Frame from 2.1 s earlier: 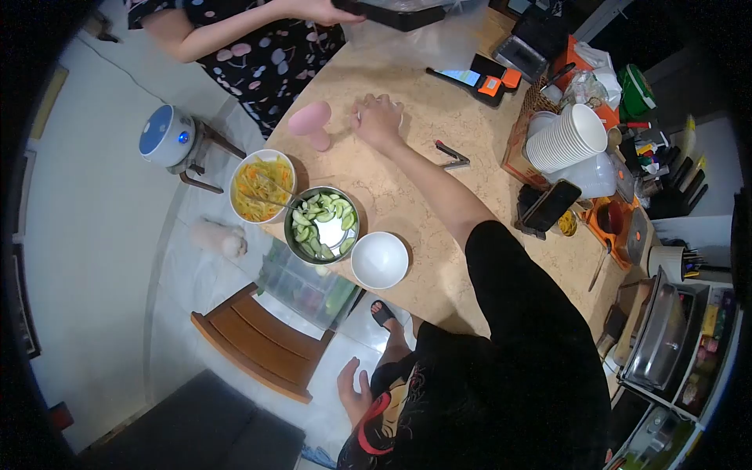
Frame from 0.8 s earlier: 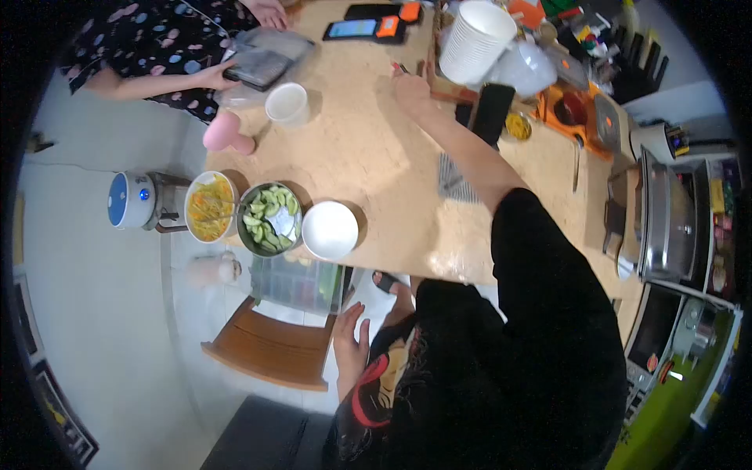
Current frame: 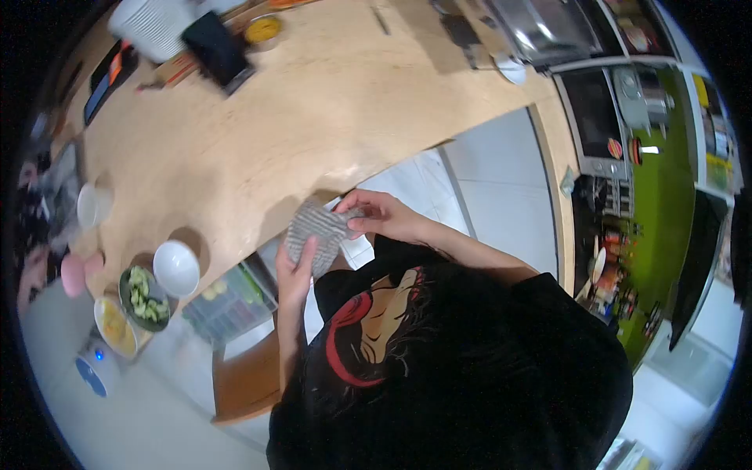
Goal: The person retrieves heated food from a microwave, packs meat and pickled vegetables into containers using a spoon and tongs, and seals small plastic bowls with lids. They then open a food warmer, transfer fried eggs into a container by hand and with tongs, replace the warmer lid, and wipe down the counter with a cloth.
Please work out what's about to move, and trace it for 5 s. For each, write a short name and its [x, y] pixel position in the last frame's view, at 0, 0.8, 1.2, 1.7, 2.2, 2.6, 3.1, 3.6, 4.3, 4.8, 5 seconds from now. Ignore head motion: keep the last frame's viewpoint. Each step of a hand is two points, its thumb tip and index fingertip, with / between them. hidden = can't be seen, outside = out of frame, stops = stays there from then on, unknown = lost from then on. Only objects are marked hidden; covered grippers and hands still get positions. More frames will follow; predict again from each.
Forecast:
gray striped cloth: [317, 233] [600, 94] hidden hidden hidden hidden hidden hidden hidden hidden hidden
teal cleaning cloth: [568, 182] [594, 168] [603, 170] [579, 154] [435, 112] [308, 199] [439, 87] [332, 158] [420, 68] [437, 92] [438, 101]
left hand: [311, 241]/[302, 225] [599, 98]/[592, 76] [600, 29]/[595, 24] [626, 107]/[626, 104] [413, 321]/[403, 321] [380, 325]/[377, 323] [346, 301]/[342, 299] [335, 300]/[333, 297] [326, 262]/[324, 263] [348, 296]/[344, 299] [302, 271]/[297, 275]
right hand: [349, 227]/[338, 215] [570, 182]/[576, 176] [569, 182]/[580, 180] [559, 153]/[564, 147] [447, 117]/[437, 102] [303, 210]/[291, 182] [395, 96]/[413, 71] [364, 203]/[338, 190] [395, 90]/[399, 64] [427, 127]/[424, 96] [459, 153]/[441, 131]

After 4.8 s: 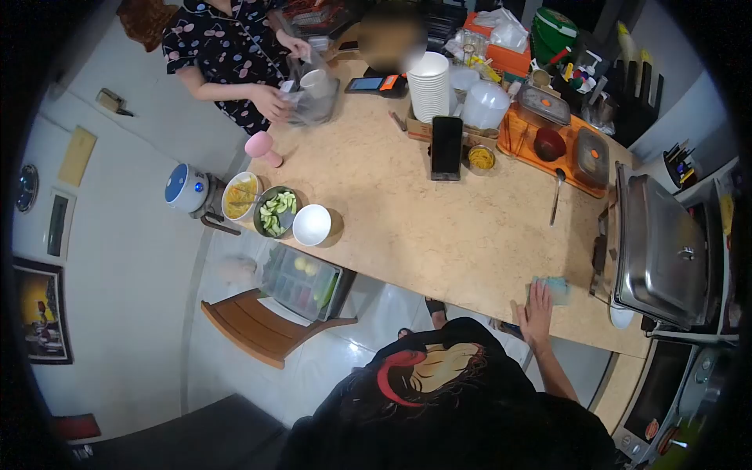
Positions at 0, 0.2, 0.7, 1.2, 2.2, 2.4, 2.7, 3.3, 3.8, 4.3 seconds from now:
white paper bowl: [428, 66] [428, 66] [427, 66] [422, 64] [487, 257] [489, 260] [485, 264] [495, 274] [503, 273] [527, 249]
steel food warmer lid: [662, 249] [662, 249] [662, 249] [662, 249] [657, 249] [661, 250] [676, 239] [686, 235] [692, 243] [698, 250]
left hand: [370, 363]/[365, 363] [368, 312]/[363, 311] [421, 55]/[415, 46] [416, 53]/[416, 47] [478, 252]/[480, 242] [482, 259]/[482, 248] [478, 263]/[477, 251] [487, 276]/[482, 265] [494, 277]/[488, 264] [519, 248]/[516, 237]
right hand: [520, 307]/[536, 284] [519, 334]/[523, 313] [484, 177]/[487, 156] [410, 85]/[436, 55] [683, 247]/[688, 249] [687, 243]/[688, 247] [703, 235]/[703, 238] [714, 231]/[713, 229] [718, 242]/[721, 241] [721, 237]/[725, 235]

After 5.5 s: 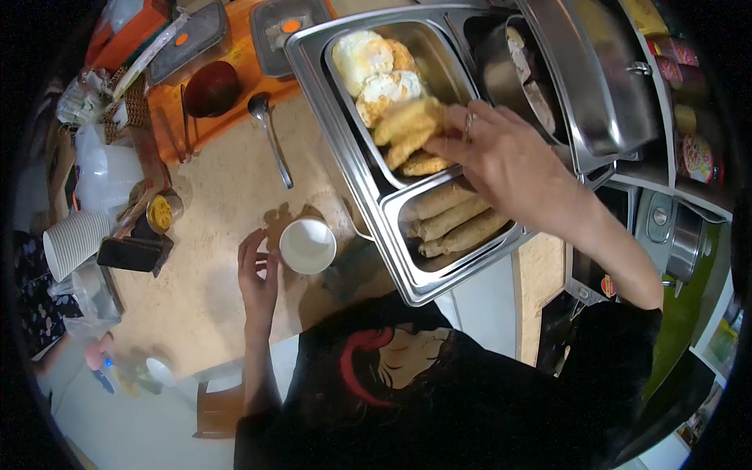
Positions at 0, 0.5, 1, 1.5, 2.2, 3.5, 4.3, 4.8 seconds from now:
white fried egg: [361, 56] [361, 56] [361, 56] [361, 56] [388, 91] [415, 122] stops
folded golden omelette: [408, 122] [409, 123] [409, 122] [408, 136] [421, 134] stops
round golden fried egg: hidden hidden hidden hidden [364, 61] [376, 73] stops
left hand: [273, 253]/[266, 232] [271, 257]/[263, 238] [268, 258]/[260, 239] [268, 259]/[262, 240] [243, 206]/[241, 181] [436, 180]/[399, 121] [432, 179]/[400, 123] [406, 155]/[396, 122]
right hand: [467, 158]/[447, 137] [458, 161]/[454, 151] [453, 160]/[455, 153] [438, 141]/[431, 114] [407, 86]/[386, 67] [389, 81]/[404, 62] [384, 75]/[406, 62] [442, 67]/[420, 57]

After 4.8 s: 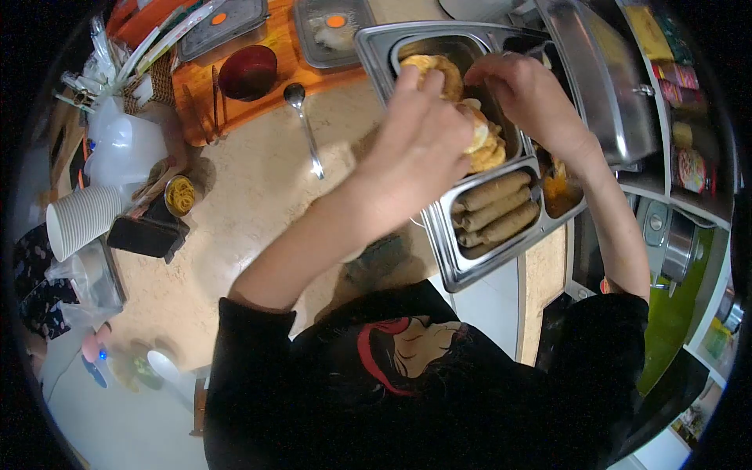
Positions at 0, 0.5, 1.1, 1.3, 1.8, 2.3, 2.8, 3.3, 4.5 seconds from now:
metal serving tongs: [204, 108] [204, 108] [204, 108] [203, 104] [201, 94] [213, 118] [559, 63] [471, 77] [452, 94]
white fried egg: [472, 127] [469, 106] [451, 129] [457, 121] stops
left hand: [462, 152]/[455, 122] [474, 113]/[463, 102] [489, 262]/[491, 236] [405, 274]/[397, 265] [215, 113]/[210, 104] [211, 157]/[215, 161] [567, 97]/[564, 81] [491, 153]/[476, 123] [454, 44]/[488, 34]
right hand: [491, 80]/[473, 68] [506, 132]/[492, 121] [499, 130]/[483, 118] [492, 121]/[485, 110] [480, 96]/[480, 69] [514, 49]/[495, 55] [643, 45]/[573, 49] [508, 91]/[510, 86] [503, 101]/[511, 80]

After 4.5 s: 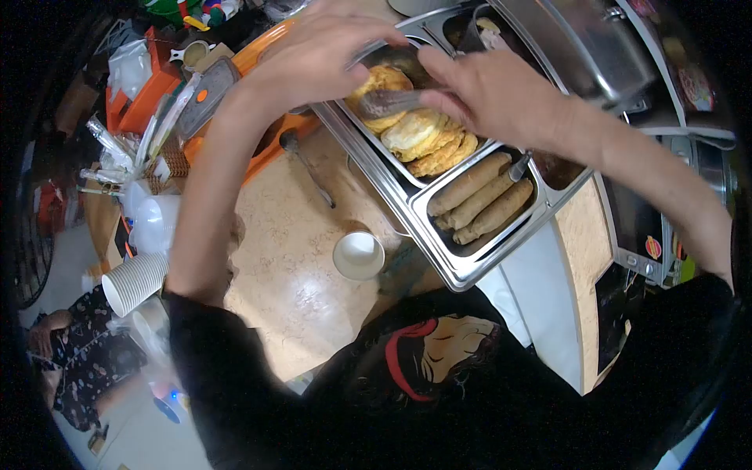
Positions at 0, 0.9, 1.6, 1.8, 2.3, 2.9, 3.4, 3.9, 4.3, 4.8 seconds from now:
metal serving tongs: [405, 101] [475, 46] [516, 64] [583, 50] [431, 43] [405, 79] [383, 49] [322, 217] [299, 312] [321, 314]
steel pan of fried eggs: [414, 115] [414, 115] [414, 115] [414, 115] [413, 107] [404, 110] [398, 97] [285, 307] [299, 317] [304, 317]
left hand: [364, 63]/[391, 37] [360, 98]/[383, 80] [369, 98]/[390, 75] [350, 55]/[364, 36] [336, 87]/[321, 77] [374, 137]/[361, 143] [344, 111]/[325, 110] [190, 281]/[197, 285] [274, 327]/[276, 328] [282, 340]/[284, 341]
right hand: [431, 95]/[436, 69] [508, 35]/[533, 14] [555, 88]/[556, 44] [600, 92]/[590, 51] [481, 86]/[480, 43] [458, 87]/[455, 71] [435, 70]/[433, 56] [311, 390]/[267, 327] [317, 327]/[318, 312] [335, 329]/[335, 308]

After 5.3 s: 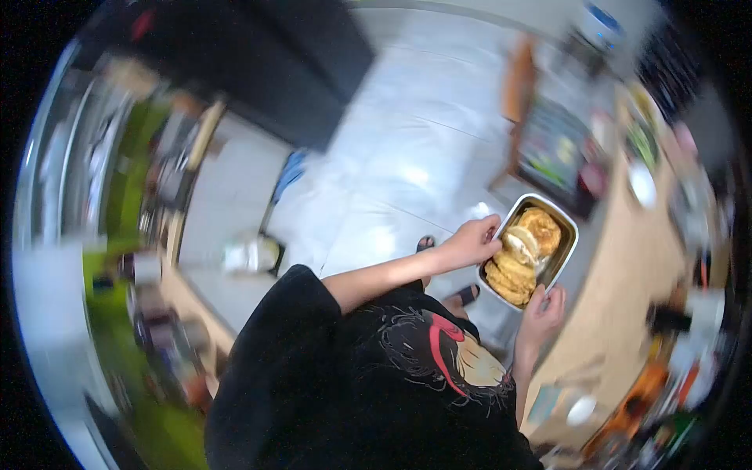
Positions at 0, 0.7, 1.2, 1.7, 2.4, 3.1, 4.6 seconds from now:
steel pan of fried eggs: [528, 251] [215, 193] [178, 180] [171, 181] [168, 180] [167, 175] [379, 314]
left hand: [500, 240]/[494, 233] [199, 201]/[199, 206] [160, 181]/[160, 185] [159, 175]/[158, 176] [162, 167]/[162, 168] [162, 159]/[163, 158] [383, 288]/[384, 276]
right hand: [543, 288]/[544, 298] [214, 189]/[221, 188] [162, 179]/[161, 172] [159, 179]/[166, 171] [159, 169]/[165, 164] [161, 165]/[160, 173] [339, 325]/[347, 337]

